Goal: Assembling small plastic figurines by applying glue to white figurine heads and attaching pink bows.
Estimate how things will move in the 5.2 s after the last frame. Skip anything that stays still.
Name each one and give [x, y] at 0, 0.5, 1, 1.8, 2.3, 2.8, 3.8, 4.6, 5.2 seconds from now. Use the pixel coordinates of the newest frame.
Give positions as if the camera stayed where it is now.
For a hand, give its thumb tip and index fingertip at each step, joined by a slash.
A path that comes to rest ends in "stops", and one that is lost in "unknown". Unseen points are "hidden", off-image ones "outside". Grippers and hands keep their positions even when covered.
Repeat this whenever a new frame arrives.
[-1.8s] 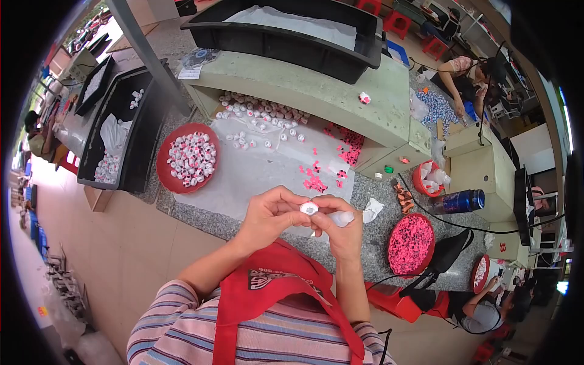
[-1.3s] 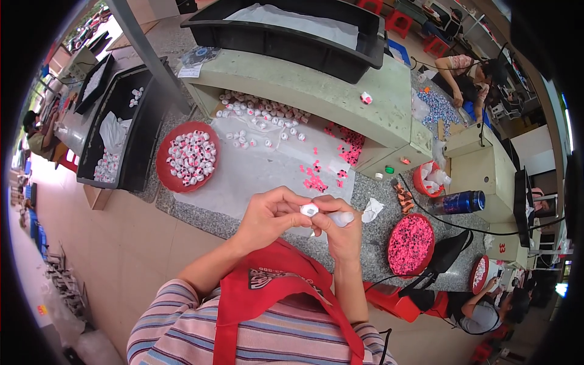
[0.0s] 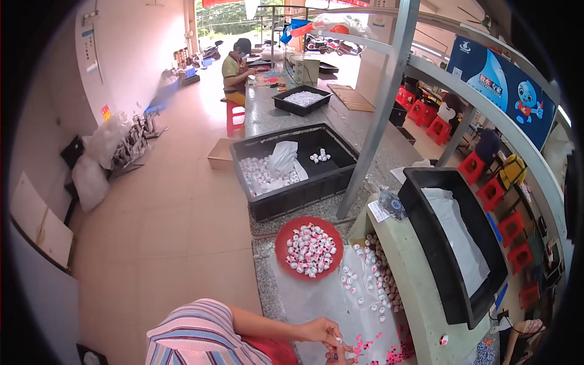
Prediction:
small translucent glue bottle: [349, 355] [348, 352] outside outside outside outside outside outside [351, 362]
white figurine head: hidden hidden hidden outside outside outside outside [360, 351] [358, 352]
left hand: [339, 342]/[339, 339] [337, 338]/[337, 335] [352, 296]/[356, 288] [358, 364]/[372, 358] outside outside/[365, 361] outside/[365, 360] [351, 356]/[366, 345] [349, 355]/[365, 346]
right hand: [343, 341]/[346, 340] [341, 340]/[344, 339] [348, 353]/[353, 350] outside outside outside outside outside [348, 359]/[353, 361]

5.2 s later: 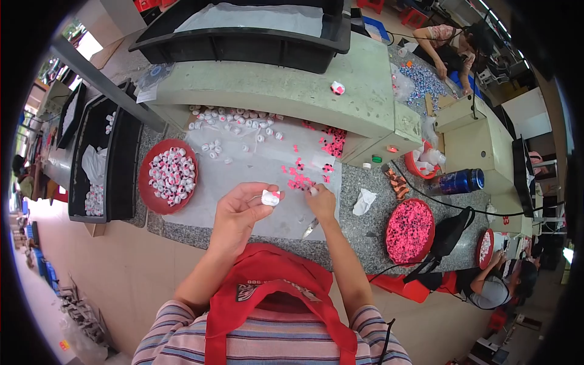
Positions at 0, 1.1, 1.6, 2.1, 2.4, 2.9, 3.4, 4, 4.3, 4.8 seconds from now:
small translucent glue bottle: [314, 191] [335, 244] [342, 248] [325, 242] [319, 234] [312, 249] [314, 236] [317, 232] [319, 227] [305, 223]
white figurine head: [270, 197] [296, 226] [304, 227] [290, 222] [287, 217] [292, 213] [280, 222] [280, 222] [281, 216] [271, 215]
small pink bow: hidden [293, 232] [309, 231] [292, 226] [289, 220] hidden hidden hidden hidden hidden
left hand: [268, 210]/[267, 185] [289, 238]/[289, 220] [296, 234]/[302, 219] [277, 225]/[281, 204] [277, 218]/[282, 200] [281, 213]/[284, 192] [281, 229]/[279, 212] [278, 226]/[276, 214] [275, 216]/[276, 204] [268, 214]/[268, 205]
right hand: [308, 192]/[314, 187] [300, 236]/[308, 229] [307, 237]/[313, 224] [302, 236]/[307, 230] [300, 228]/[306, 223] [302, 237]/[309, 231] [293, 232]/[298, 226] [294, 227]/[292, 224] [297, 222]/[295, 219] [283, 219]/[280, 219]

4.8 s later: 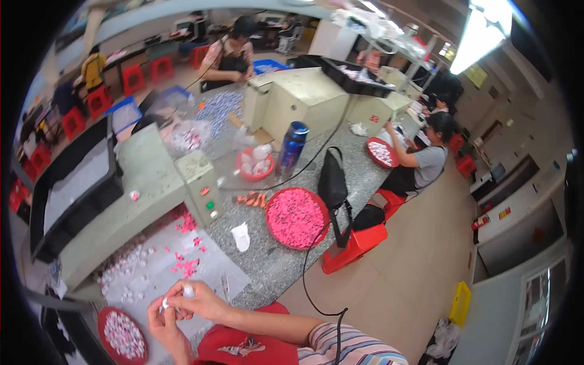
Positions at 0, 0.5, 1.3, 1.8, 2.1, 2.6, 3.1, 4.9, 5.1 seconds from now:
small translucent glue bottle: [188, 290] [196, 282] [190, 281] [195, 288] [203, 318] [200, 319] [204, 317] [202, 261] [194, 290]
white figurine head: [166, 302] [177, 296] hidden hidden hidden hidden hidden hidden hidden
white figurine head: [132, 294] [132, 294] [137, 296] [142, 298] [151, 308] [152, 309] [154, 309] [155, 295] [160, 298]
small pink bow: hidden hidden hidden hidden hidden hidden hidden [188, 272] [175, 306]
left hand: [167, 303]/[162, 298] [177, 299]/[170, 292] [146, 292]/[139, 284] [157, 300]/[144, 284] [167, 308]/[151, 297] [169, 310]/[152, 301] [170, 312]/[154, 301] [166, 304]/[153, 288] [172, 305]/[157, 288]
right hand: [171, 298]/[172, 300] [181, 292]/[179, 289] [185, 293]/[182, 280] [192, 292]/[186, 274] [200, 321]/[190, 305] [196, 320]/[185, 309] [199, 319]/[191, 307] [192, 273]/[190, 268] [179, 305]/[174, 297]

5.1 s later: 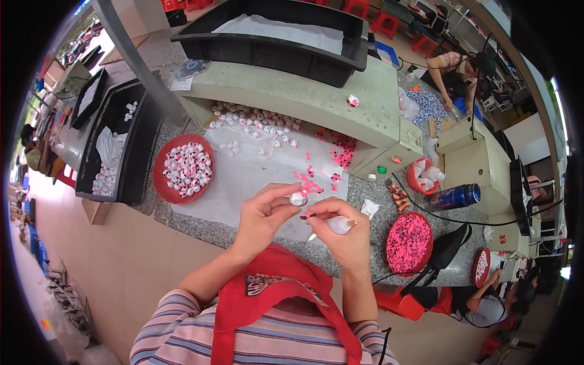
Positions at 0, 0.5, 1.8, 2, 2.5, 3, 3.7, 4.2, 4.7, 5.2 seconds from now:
small translucent glue bottle: [339, 224] [343, 225] [322, 221] [328, 222] [322, 219] [308, 211] [308, 199] [332, 230] [320, 239] [323, 238]
white figurine head: [298, 198] [307, 211] [300, 200] [294, 205] [291, 205] [282, 204] hidden hidden hidden hidden
white figurine head: hidden hidden hidden hidden hidden hidden hidden [235, 187] [236, 183] [216, 170]
left hand: [294, 210]/[298, 186] [297, 226]/[307, 205] [291, 199]/[295, 184] [285, 202]/[287, 187] [289, 207]/[287, 194] [281, 206]/[283, 201] [259, 153]/[257, 139] [275, 191]/[280, 183] [242, 185]/[234, 178] [207, 166]/[219, 168]
right hand: [309, 219]/[312, 210] [312, 222]/[319, 217] [307, 211]/[313, 205] [305, 218]/[311, 208] [301, 214]/[300, 210] [292, 206]/[290, 206] [291, 196]/[296, 193] [321, 230]/[327, 223] [308, 240]/[311, 233] [310, 238]/[313, 230]

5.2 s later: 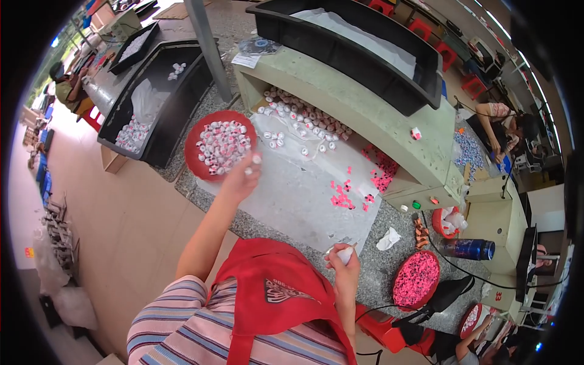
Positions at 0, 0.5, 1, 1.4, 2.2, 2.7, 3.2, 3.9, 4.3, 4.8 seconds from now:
small translucent glue bottle: [345, 255] [361, 245] [388, 283] [373, 292] [373, 291] [378, 295] [377, 297] [377, 292] [361, 227] [355, 214]
white figurine head: [256, 159] [331, 211] [361, 230] [358, 230] [359, 228] [357, 231] [356, 231] [358, 233] [328, 202] [329, 207]
left hand: [247, 152]/[259, 157] [324, 202]/[334, 195] [356, 240]/[365, 217] [352, 239]/[354, 216] [349, 235]/[356, 219] [349, 241]/[355, 217] [347, 242]/[355, 216] [349, 242]/[355, 220] [323, 211]/[326, 188] [322, 217]/[328, 195]
right hand: [332, 253]/[337, 246] [346, 246]/[359, 232] [382, 283]/[404, 267] [365, 288]/[380, 277] [365, 284]/[380, 276] [370, 285]/[386, 280] [369, 288]/[385, 281] [370, 285]/[384, 275] [350, 225]/[356, 217] [347, 210]/[350, 209]

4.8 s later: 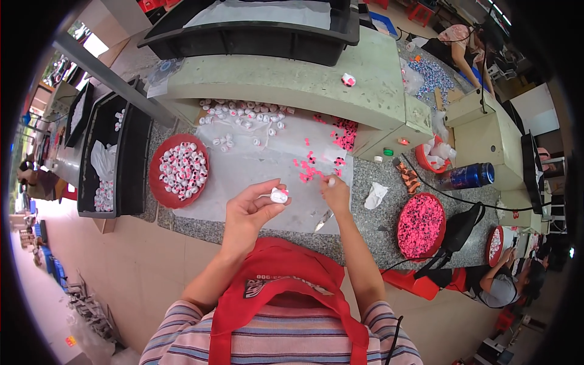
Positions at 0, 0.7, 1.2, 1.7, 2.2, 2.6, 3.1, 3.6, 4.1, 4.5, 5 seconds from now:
small translucent glue bottle: [331, 182] [343, 240] [348, 244] [345, 241] [346, 231] [345, 239] [342, 245] [340, 237] [343, 243] [339, 254] [343, 248]
white figurine head: [279, 195] [300, 215] [307, 226] [308, 224] [306, 223] [306, 222] [306, 223] [307, 214] [308, 229] [311, 223] [309, 227]
small pink bow: hidden [303, 229] [310, 231] [311, 228] [309, 227] [310, 225] [310, 225] [311, 216] [312, 221] [312, 225] [313, 230]
left hand: [279, 207]/[277, 182] [298, 225]/[301, 203] [299, 235]/[305, 216] [303, 234]/[309, 221] [301, 233]/[305, 219] [300, 232]/[305, 214] [300, 230]/[305, 212] [303, 221]/[307, 202] [300, 229]/[304, 214] [296, 225]/[303, 209] [298, 236]/[306, 215]
right hand: [321, 182]/[325, 179] [310, 235]/[312, 228] [317, 234]/[324, 225] [315, 234]/[318, 220] [311, 232]/[315, 221] [314, 231]/[318, 222] [314, 231]/[318, 226] [313, 225]/[319, 217] [312, 237]/[316, 223] [314, 235]/[317, 222] [314, 238]/[313, 213]

